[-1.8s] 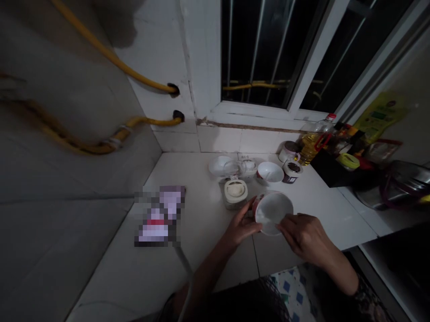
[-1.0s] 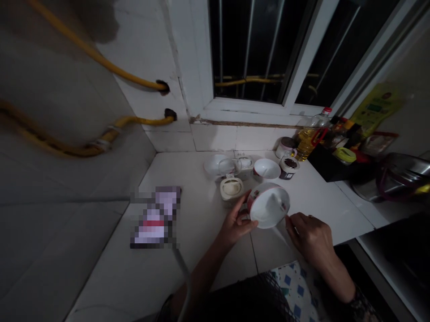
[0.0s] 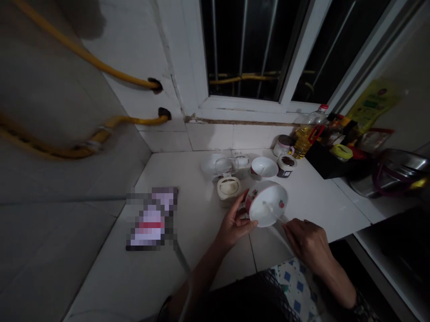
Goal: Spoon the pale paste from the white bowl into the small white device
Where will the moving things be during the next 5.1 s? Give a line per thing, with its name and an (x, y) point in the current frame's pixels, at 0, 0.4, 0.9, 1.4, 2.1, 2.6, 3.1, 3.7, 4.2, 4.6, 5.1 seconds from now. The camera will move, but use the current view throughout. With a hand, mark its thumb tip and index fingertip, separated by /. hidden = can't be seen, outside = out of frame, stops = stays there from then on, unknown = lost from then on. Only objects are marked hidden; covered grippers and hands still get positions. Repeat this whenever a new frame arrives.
white bowl with red flower pattern: (267, 203) (268, 204) (268, 205) (268, 207) (257, 210) (265, 205) (271, 211) (270, 209) (271, 208) (269, 208) (267, 204)
small white plastic spoon: (275, 216) (274, 215) (265, 227) (269, 219) (242, 189) (266, 193) (272, 208) (277, 207) (261, 224) (270, 220) (273, 214)
left hand: (258, 221)/(247, 189) (260, 222)/(249, 191) (262, 223)/(251, 193) (260, 220)/(251, 195) (260, 214)/(251, 199) (257, 216)/(249, 195) (259, 222)/(254, 193) (258, 225)/(251, 191) (259, 226)/(252, 191) (258, 224)/(249, 189) (258, 221)/(247, 187)
right hand: (287, 226)/(289, 236) (285, 224)/(287, 234) (267, 230)/(278, 248) (275, 222)/(279, 240) (246, 196)/(253, 208) (275, 200)/(281, 213) (279, 214)/(284, 224) (286, 219)/(291, 234) (273, 226)/(279, 245) (274, 229)/(278, 248) (281, 221)/(284, 235)

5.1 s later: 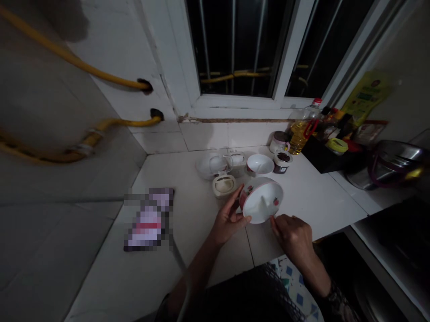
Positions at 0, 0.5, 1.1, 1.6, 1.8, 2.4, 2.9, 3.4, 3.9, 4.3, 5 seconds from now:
white bowl with red flower pattern: (261, 199) (260, 198) (261, 201) (261, 202) (262, 202) (261, 202) (263, 210) (261, 214) (263, 206) (267, 209) (267, 207)
small white plastic spoon: (267, 209) (275, 202) (259, 215) (269, 211) (263, 220) (266, 207) (246, 181) (229, 187) (272, 204) (270, 212) (272, 215)
left hand: (252, 217)/(242, 184) (252, 215)/(242, 184) (252, 214)/(244, 186) (254, 216)/(245, 187) (255, 216)/(246, 188) (253, 214)/(244, 188) (256, 216)/(248, 193) stops
right hand: (275, 216)/(279, 229) (277, 215)/(282, 229) (268, 216)/(274, 227) (274, 219)/(279, 232) (267, 222)/(274, 241) (275, 209)/(280, 231) (255, 180)/(266, 202) (234, 188)/(246, 195) (284, 207)/(291, 222) (282, 214)/(279, 215) (283, 220)/(284, 230)

